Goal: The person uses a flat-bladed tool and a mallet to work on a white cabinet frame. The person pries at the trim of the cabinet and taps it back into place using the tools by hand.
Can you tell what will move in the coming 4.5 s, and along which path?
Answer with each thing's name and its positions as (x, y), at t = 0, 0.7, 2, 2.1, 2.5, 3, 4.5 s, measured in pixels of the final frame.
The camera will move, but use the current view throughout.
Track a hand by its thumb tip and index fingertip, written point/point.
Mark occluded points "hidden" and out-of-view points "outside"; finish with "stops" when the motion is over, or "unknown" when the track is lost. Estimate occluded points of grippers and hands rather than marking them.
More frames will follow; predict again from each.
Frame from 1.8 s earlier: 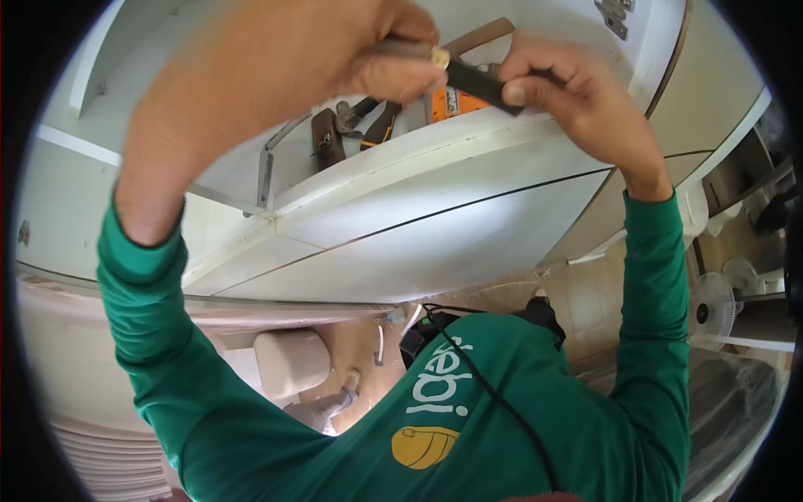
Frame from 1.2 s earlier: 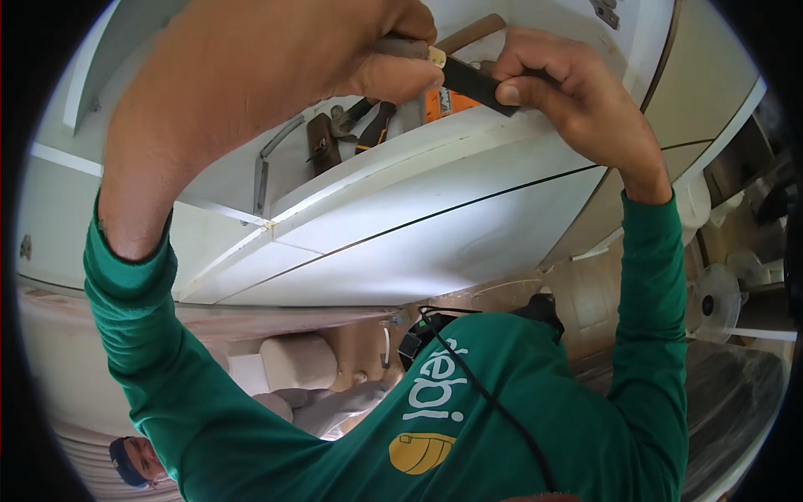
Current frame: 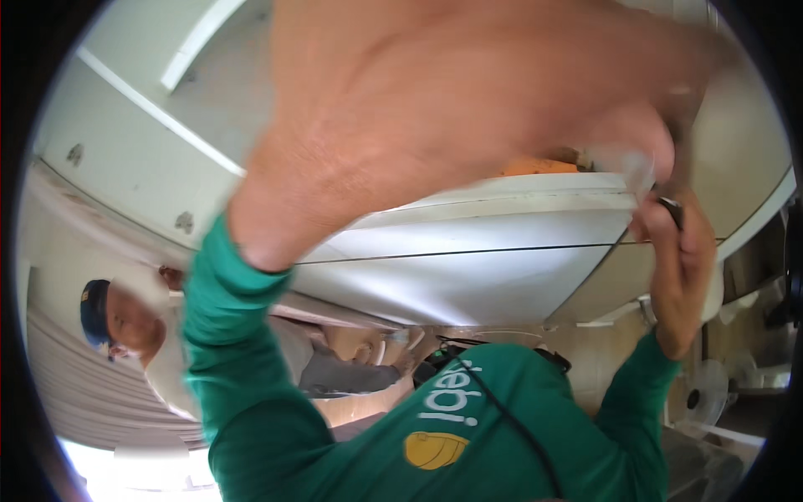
wood-handled flat chisel: (679, 144) (713, 258) (533, 244) (487, 198) (360, 174) (384, 147) (391, 135)
left hand: (553, 68)/(540, 2) (521, 205)/(519, 183) (479, 304)/(357, 154) (475, 245)/(424, 155) (339, 189)/(327, 169) (356, 161)/(347, 145) (379, 142)/(366, 120)
right hand: (652, 205)/(645, 203) (691, 282)/(674, 276) (569, 254)/(570, 257) (515, 206)/(523, 201) (426, 178)/(434, 170) (427, 173)/(448, 163) (429, 171)/(462, 159)

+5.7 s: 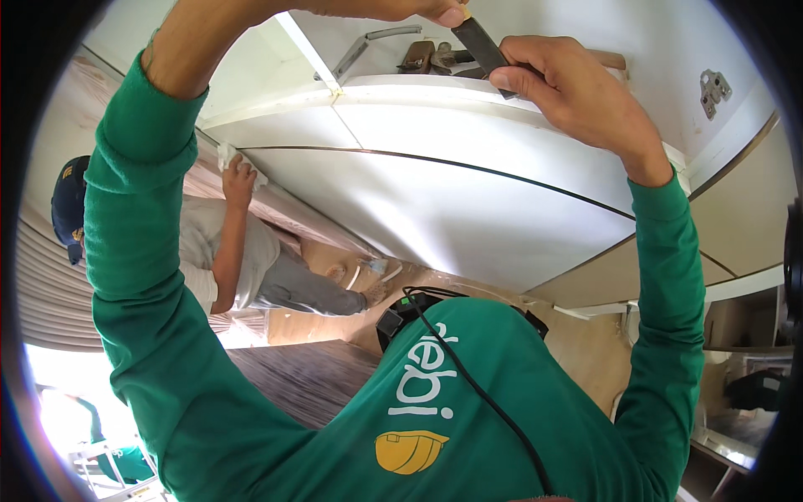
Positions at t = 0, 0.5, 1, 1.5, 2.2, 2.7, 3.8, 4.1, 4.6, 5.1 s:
wood-handled flat chisel: (467, 20) (474, 23) (477, 28) (479, 18) (507, 61) (519, 69) (517, 60) (516, 67) (521, 68) (529, 73)
left hand: (448, 9)/outside (453, 5)/outside (453, 14)/outside outside outside outside outside outside outside outside
right hand: (493, 73)/(532, 81) (501, 75)/(539, 81) (506, 82)/(541, 83) (516, 79)/(540, 81) (509, 73)/(507, 68) (518, 78)/(521, 77) (516, 73)/(518, 69) (512, 78)/(512, 72) (522, 80)/(519, 72) (527, 83)/(521, 76)

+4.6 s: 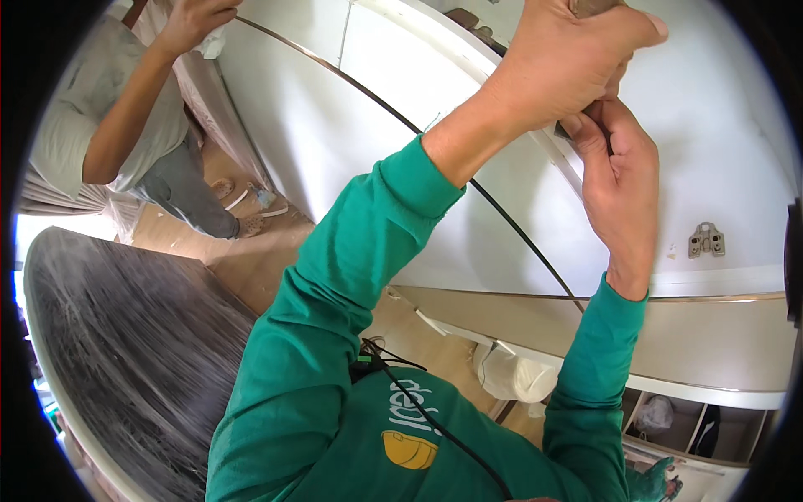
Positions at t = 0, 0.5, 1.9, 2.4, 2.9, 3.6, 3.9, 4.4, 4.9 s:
wood-handled flat chisel: (590, 109) (593, 118) (566, 451) (614, 437) (592, 417) (576, 389) (580, 384) (573, 380) (549, 414)
left hand: (650, 18)/(630, 39) (652, 24)/(627, 44) (498, 342)/(552, 301) (591, 319)/(601, 278) (550, 289)/(582, 238) (547, 178)/(580, 190) (552, 185)/(577, 192) (551, 290)/(561, 285) (594, 248)/(627, 214)
right hand: (570, 115)/(570, 106) (573, 121)/(571, 111) (553, 441)/(556, 431) (587, 427)/(590, 418) (570, 414)/(569, 405) (555, 393)/(550, 387) (560, 389)/(552, 381) (548, 385)/(546, 376) (519, 394)/(520, 385)

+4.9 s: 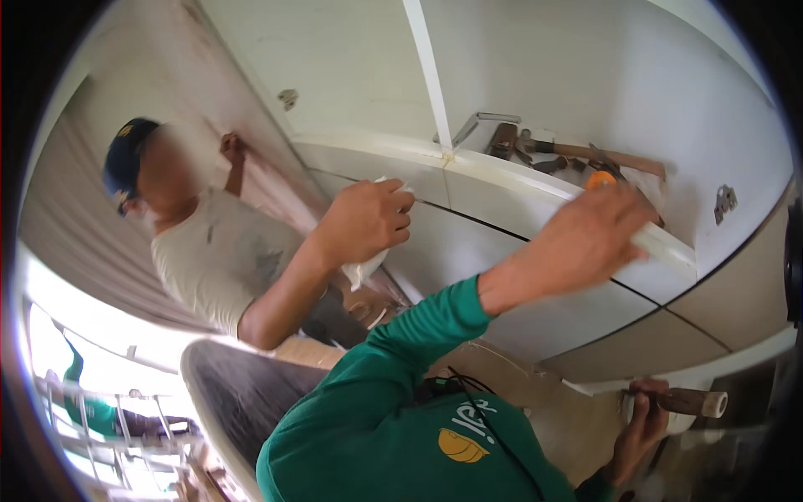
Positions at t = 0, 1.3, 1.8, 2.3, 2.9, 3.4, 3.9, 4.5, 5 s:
wood-handled flat chisel: (671, 400) (621, 263) (565, 219) (578, 230) (675, 371) (663, 288) (622, 178) (621, 174) (616, 178)
left hand: (641, 256)/(650, 221) (680, 259)/(652, 234) (615, 216)/(618, 206) (621, 207)/(626, 197) (623, 232)/(631, 192) (649, 179)/(649, 170) (627, 185)/(594, 191) (626, 189)/(603, 185) (624, 195)/(606, 191)
right hand: (643, 393)/(643, 386) (614, 270)/(599, 243) (561, 217)/(541, 204) (574, 230)/(558, 222) (661, 385)/(683, 362) (672, 208)/(679, 161) (582, 93)/(561, 111) (564, 97)/(559, 105) (555, 119)/(552, 117)

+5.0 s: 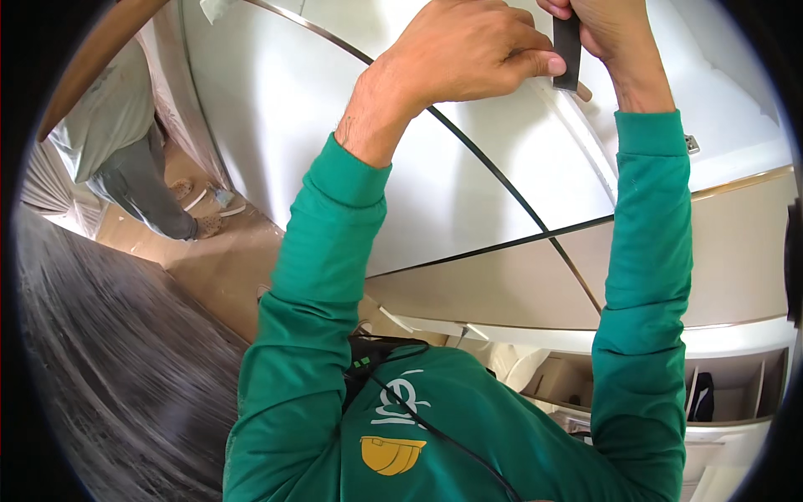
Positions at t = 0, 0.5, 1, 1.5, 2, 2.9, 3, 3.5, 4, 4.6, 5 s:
wood-handled flat chisel: (567, 23) (571, 23) (576, 23) (576, 27) (574, 36) (585, 41) (583, 41) (578, 41) (552, 42) (563, 76) (571, 75)
left hand: (560, 63)/(530, 60) (562, 62)/(529, 57) (566, 70)/(532, 61) (561, 73)/(529, 62) (557, 86)/(524, 74) (563, 89)/(525, 78) (565, 89)/(530, 78) (552, 84)/(532, 73) (548, 94)/(517, 81) (549, 94)/(524, 74) (555, 83)/(522, 75)

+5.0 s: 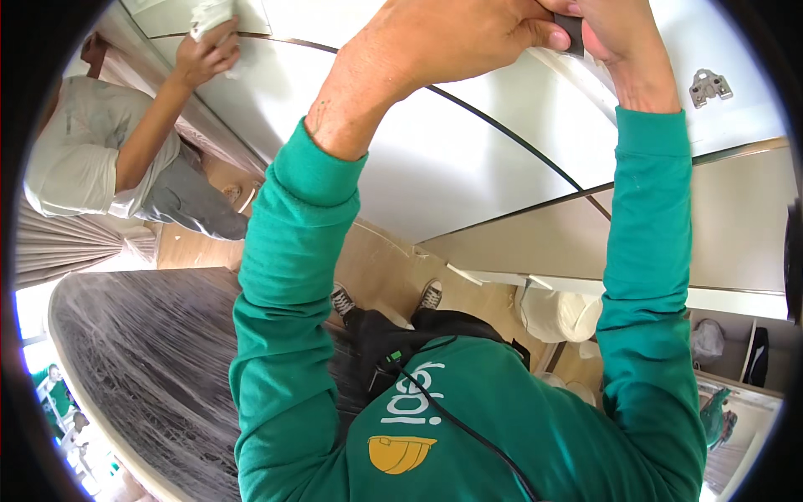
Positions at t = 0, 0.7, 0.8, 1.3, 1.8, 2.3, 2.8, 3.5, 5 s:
wood-handled flat chisel: (567, 23) (571, 22) (570, 20) (576, 30) (584, 40) (582, 31) (585, 36) (596, 56) (771, 166)
left hand: (555, 32)/(519, 28) (560, 38)/(534, 26) (557, 33)/(526, 22) (562, 32)/(523, 22) (579, 41)/(539, 25) (578, 43)/(527, 31) (578, 45)/(532, 32) (586, 61)/(549, 39) (438, 236)/(471, 210)

